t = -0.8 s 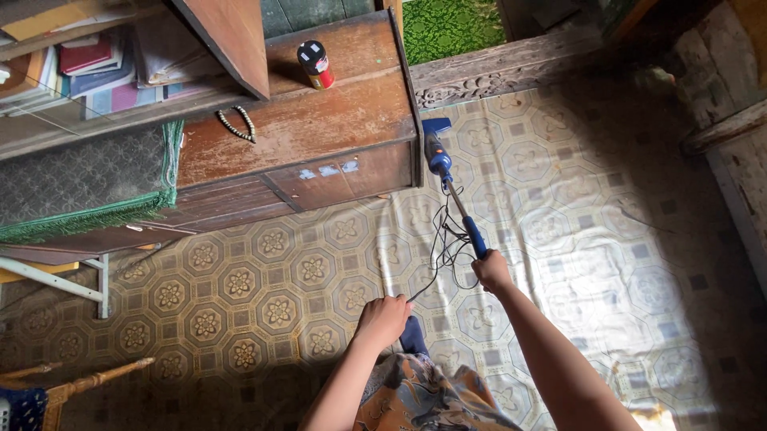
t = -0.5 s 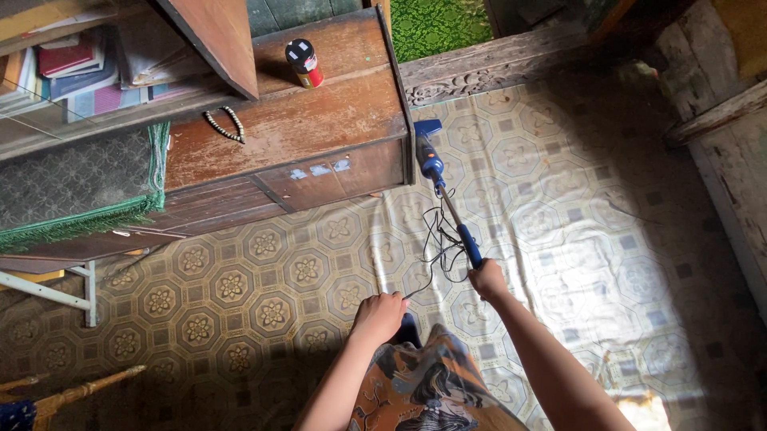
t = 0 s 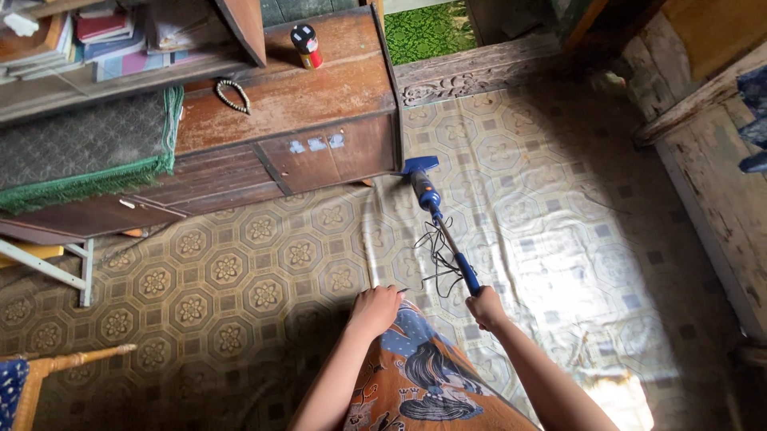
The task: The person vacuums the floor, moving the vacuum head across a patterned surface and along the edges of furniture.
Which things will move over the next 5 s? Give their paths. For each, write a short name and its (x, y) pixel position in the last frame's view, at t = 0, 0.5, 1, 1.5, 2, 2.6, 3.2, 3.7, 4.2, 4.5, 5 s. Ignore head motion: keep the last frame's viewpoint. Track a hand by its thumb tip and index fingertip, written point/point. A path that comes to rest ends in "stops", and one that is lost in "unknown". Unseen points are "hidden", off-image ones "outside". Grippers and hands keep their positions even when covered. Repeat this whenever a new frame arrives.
blue stick vacuum cleaner: (429, 200) (442, 283) (431, 376) (429, 409) (430, 309) (428, 237) (404, 286) (395, 285) (409, 229) (419, 186) (424, 135)
black power cord: (439, 257) (453, 355) outside outside (424, 400) (430, 323) (394, 346) (373, 349) (386, 307) (407, 260) (412, 201)
left hand: (402, 295)/(392, 301) (417, 378)/(406, 381) outside outside outside (388, 371)/(379, 375) (338, 360)/(329, 361) (310, 363)/(303, 362) (323, 342)/(313, 344) (341, 299)/(331, 306) (356, 265)/(347, 273)
right hand: (471, 298)/(476, 302) (490, 387)/(497, 397) outside outside (472, 422)/(474, 425) (467, 329)/(474, 334) (430, 373)/(450, 372) (423, 376)/(435, 371) (436, 325)/(444, 317) (448, 280)/(455, 272) (455, 217)/(461, 208)

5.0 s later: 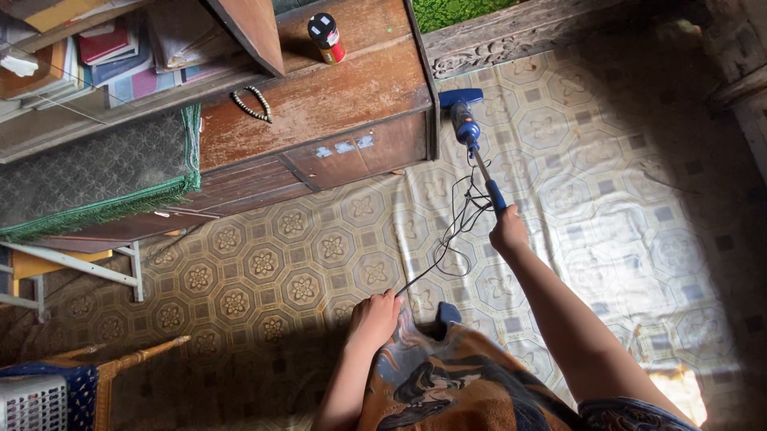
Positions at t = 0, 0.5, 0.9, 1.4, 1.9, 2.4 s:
blue stick vacuum cleaner: (467, 133) (468, 153) (459, 213) (447, 286) (455, 229) (462, 157)
black power cord: (459, 223) (457, 239) (442, 296) (425, 357) (434, 325) (449, 256)
left hand: (401, 298)/(392, 303) (400, 304)/(389, 311) (385, 339)/(375, 343) (365, 384)/(358, 381) (375, 370)/(366, 371) (396, 325)/(386, 330)
right hand: (503, 226)/(510, 216) (504, 246)/(511, 237) (491, 299)/(501, 289) (477, 381)/(486, 373) (483, 329)/(491, 323) (496, 244)/(504, 236)

